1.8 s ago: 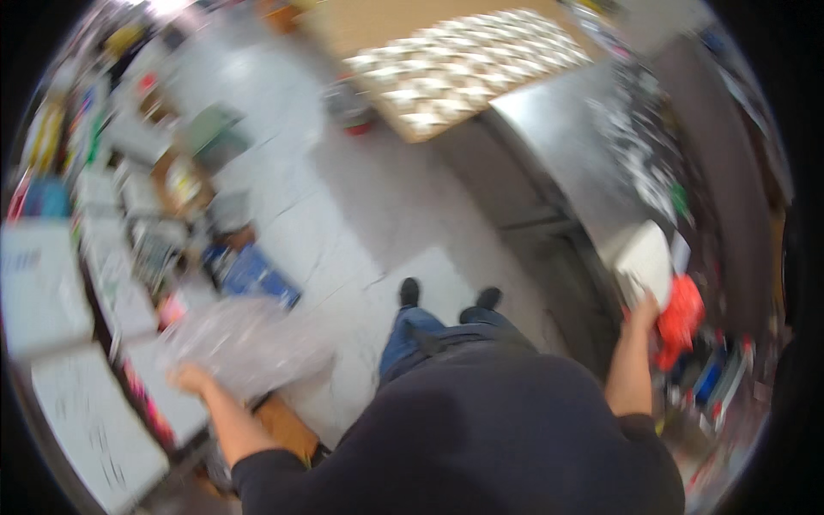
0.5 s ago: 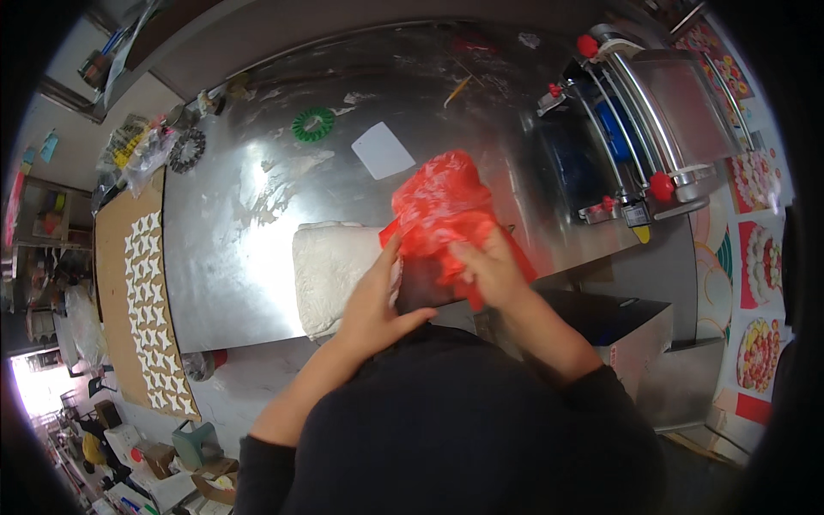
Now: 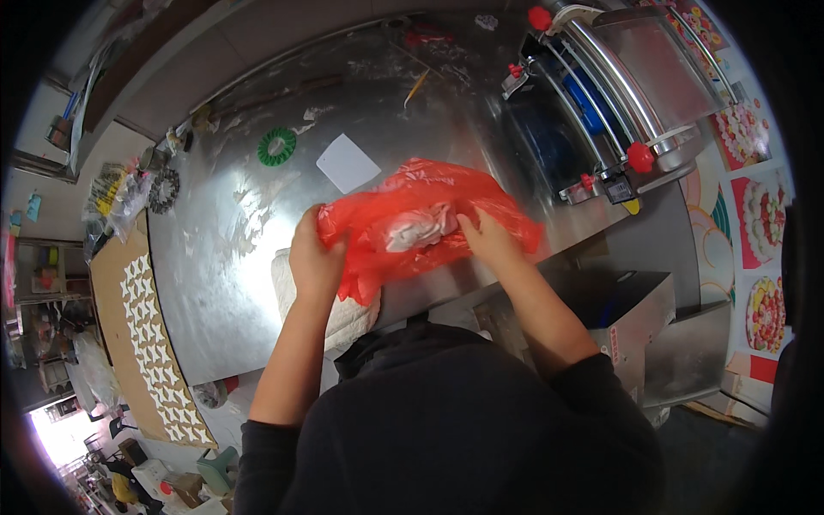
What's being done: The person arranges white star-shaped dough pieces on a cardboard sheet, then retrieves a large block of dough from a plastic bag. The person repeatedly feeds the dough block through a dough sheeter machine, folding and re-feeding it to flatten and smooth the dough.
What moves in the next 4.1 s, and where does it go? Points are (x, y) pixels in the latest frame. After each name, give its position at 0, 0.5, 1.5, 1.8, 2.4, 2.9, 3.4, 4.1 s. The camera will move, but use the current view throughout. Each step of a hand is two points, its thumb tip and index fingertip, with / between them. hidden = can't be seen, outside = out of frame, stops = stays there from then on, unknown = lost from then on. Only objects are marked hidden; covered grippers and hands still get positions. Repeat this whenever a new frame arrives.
red plastic bag: (418, 221) (392, 217) (406, 210) (403, 193) (409, 211) (404, 226) (406, 220) (431, 216)
small lump of white dough: (420, 228) (412, 222) (399, 213) (424, 210) hidden hidden (406, 258) (443, 285)
left hand: (337, 227)/(329, 211) (373, 242)/(363, 224) (396, 235)/(367, 214) (375, 254)/(368, 251) (433, 215)/(424, 207) (417, 236)/(408, 213) (379, 238)/(381, 226) (394, 217)/(409, 217)
right hand: (457, 220)/(459, 210) (365, 228)/(359, 226) (390, 176)/(390, 170) (425, 165)/(419, 168) (414, 243)/(409, 223) (392, 251)/(386, 233) (414, 232)/(413, 225) (475, 234)/(433, 235)

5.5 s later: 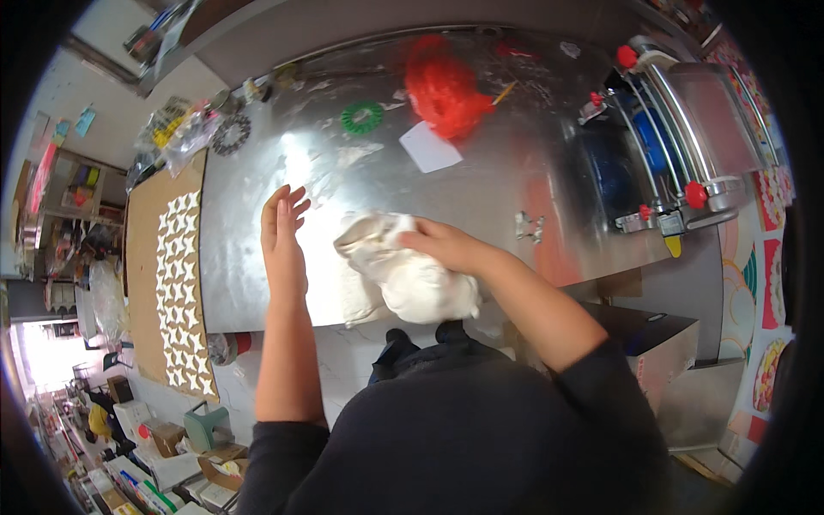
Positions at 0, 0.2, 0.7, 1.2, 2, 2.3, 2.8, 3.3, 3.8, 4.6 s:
large white dough block: (363, 294) (363, 294) (377, 256) (382, 254) (381, 262) (380, 267) (382, 271) (378, 273) (373, 273) outside
small lump of white dough: (409, 268) (384, 270) (383, 254) (381, 251) hidden hidden hidden hidden hidden hidden
small metal dough cutter: (529, 228) (529, 228) (529, 228) (529, 228) (529, 228) (529, 228) (526, 250) hidden hidden hidden
left hand: (296, 200)/(300, 187) (342, 232)/(335, 213) (411, 261)/(407, 225) (393, 257)/(400, 233) (367, 222)/(366, 221) (358, 219)/(361, 223) (367, 219)/(367, 227) (375, 225)/(374, 228) (310, 254)/(331, 269) outside/(514, 513)
right hand: (410, 233)/(400, 230) (348, 250)/(354, 213) (352, 287)/(339, 260) (344, 282)/(332, 251) (408, 236)/(412, 228) (411, 233)/(412, 227) (522, 249)/(534, 241) (420, 188)/(445, 177) (421, 267)/(420, 263) outside

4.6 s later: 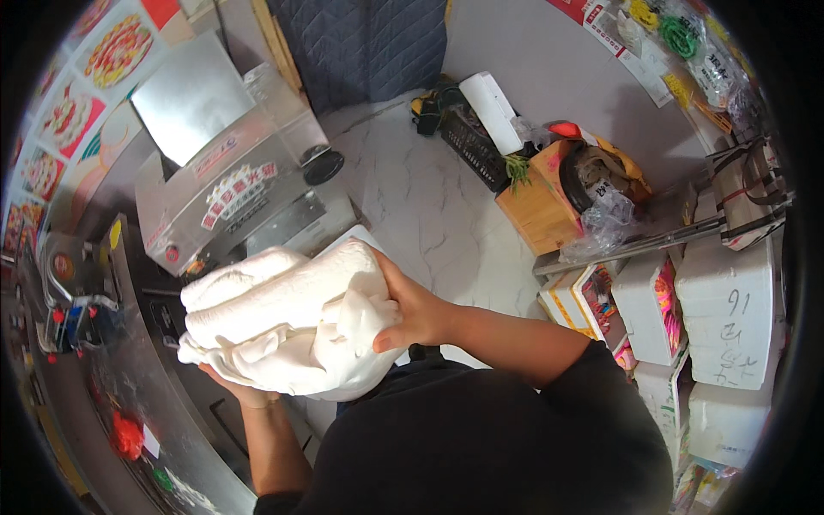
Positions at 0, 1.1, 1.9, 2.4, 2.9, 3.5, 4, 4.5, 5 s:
large white dough block: (290, 322) (379, 89) (202, 110) (200, 134) (195, 132) (196, 135) (204, 131) (212, 123) (283, 243)
left hand: (194, 363)/(215, 311) (320, 109)/(335, 114) (218, 190)/(225, 214) (275, 224)/(285, 240) (202, 275)/(202, 282) (203, 287)/(195, 283) (262, 229)/(267, 219) (277, 222)/(284, 222) (281, 239)/(297, 249)
right hand: (370, 346)/(350, 255) (414, 54)/(405, 65) (166, 102)/(174, 108) (187, 119)/(186, 119) (188, 123)/(175, 126) (187, 123)/(180, 126) (197, 125)/(189, 128) (205, 130)/(194, 134) (237, 150)/(217, 166)

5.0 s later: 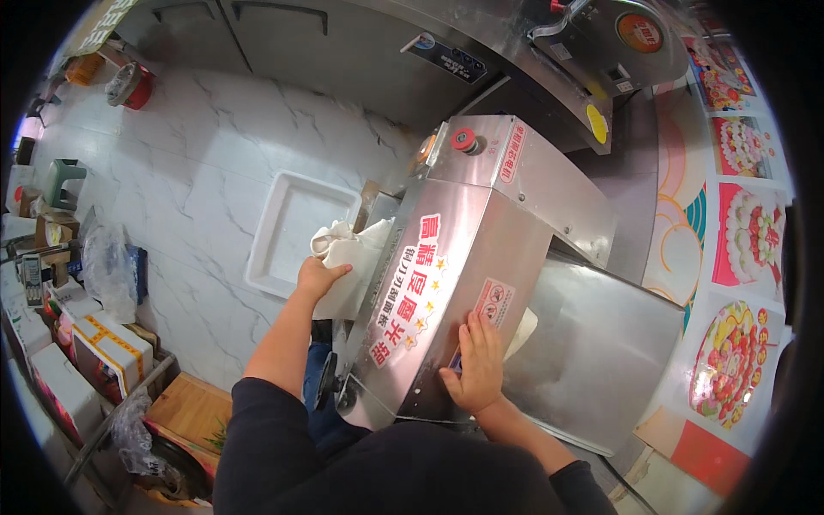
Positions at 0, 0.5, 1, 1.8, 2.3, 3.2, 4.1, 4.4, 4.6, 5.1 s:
large white dough block: (348, 264) (311, 272) (274, 417) (554, 421) (435, 342) (562, 355) (539, 323) (362, 265) (348, 262) (301, 225)
left hand: (349, 270)/(331, 267) (285, 274)/(269, 265) (259, 422)/(237, 374) (324, 413)/(313, 360) (329, 297)/(374, 307) (360, 232)/(364, 209) (379, 282)/(382, 288) (364, 274)/(357, 270) (339, 261)/(328, 257) (295, 239)/(274, 230)
right hand: (444, 366)/(467, 325) (439, 357)/(459, 320) (425, 347)/(447, 314) (630, 394)/(625, 352) (421, 322)/(458, 276) (594, 369)/(629, 340) (514, 326)/(543, 316) (530, 326)/(534, 304) (466, 343)/(489, 305) (456, 325)/(477, 292)

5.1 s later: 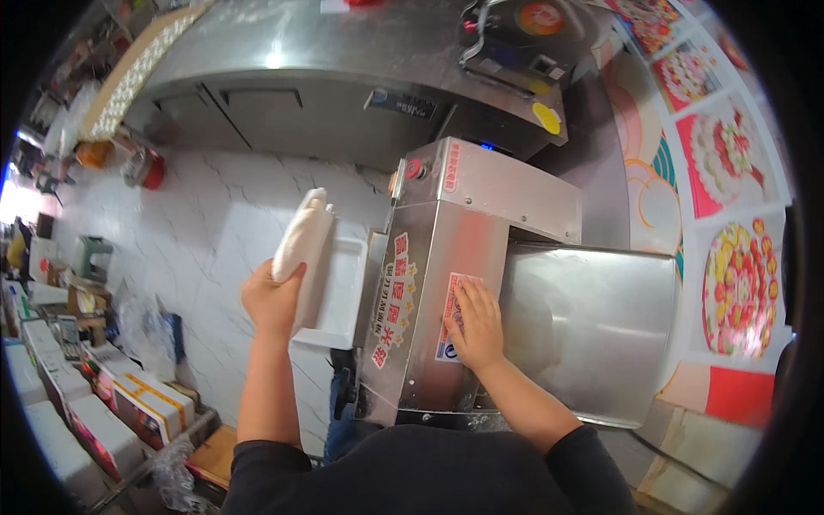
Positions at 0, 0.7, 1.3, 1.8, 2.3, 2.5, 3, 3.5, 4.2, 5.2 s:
large white dough block: (304, 255) (490, 398) (463, 319) (469, 312) (553, 327) (532, 326) (538, 326) (370, 302) (329, 289) (531, 350)
left hand: (300, 265)/(285, 262) (448, 470)/(468, 455) (467, 313)/(458, 261) (420, 312)/(394, 303) (422, 256)/(391, 231) (351, 256)/(333, 249) (398, 316)/(403, 325) (376, 310)/(373, 309) (314, 285)/(304, 275) (386, 304)/(380, 296)
right hand: (448, 321)/(460, 288) (487, 435)/(530, 400) (494, 314)/(520, 287) (537, 333)/(527, 317) (582, 351)/(616, 319) (544, 347)/(586, 325) (531, 337)/(571, 312) (515, 329)/(535, 303) (535, 384)/(546, 359) (625, 322)/(606, 282)

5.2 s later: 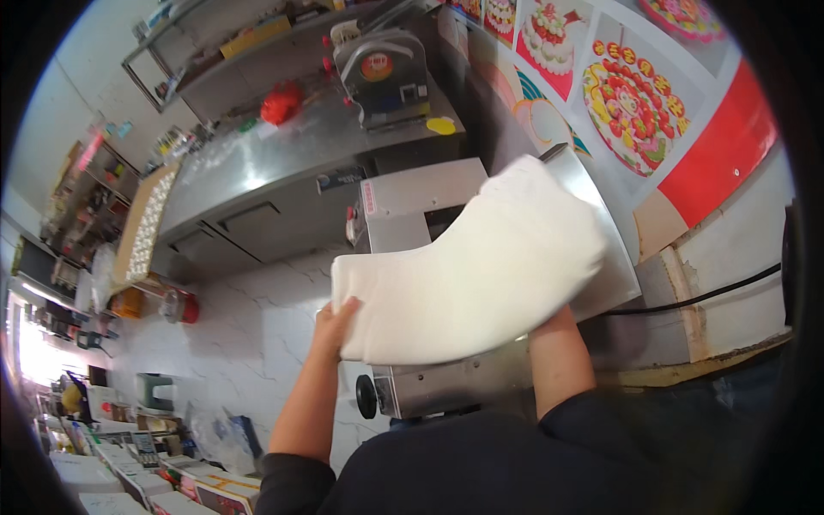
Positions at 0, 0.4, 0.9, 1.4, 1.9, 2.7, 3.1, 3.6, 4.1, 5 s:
large white dough block: (470, 283) (409, 309) (410, 310) (400, 312) (413, 315) (410, 310) (491, 266) (480, 282) (480, 284) (347, 322)
left hand: (353, 299)/(354, 301) (341, 308)/(375, 314) (365, 304)/(372, 313) (369, 301)/(375, 311) (367, 308)/(369, 319) (348, 308)/(361, 315) (421, 256)/(416, 258) (343, 311)/(349, 315) (413, 337)/(423, 346) (335, 321)/(319, 332)
right hand: (521, 212)/(493, 199) (372, 324)/(379, 283) (405, 337)/(404, 333) (392, 338)/(390, 333) (511, 380)/(512, 377) (432, 293)/(449, 277) (530, 257)/(537, 220) (484, 282)/(509, 249) (475, 294)/(494, 266) (402, 306)/(399, 273)

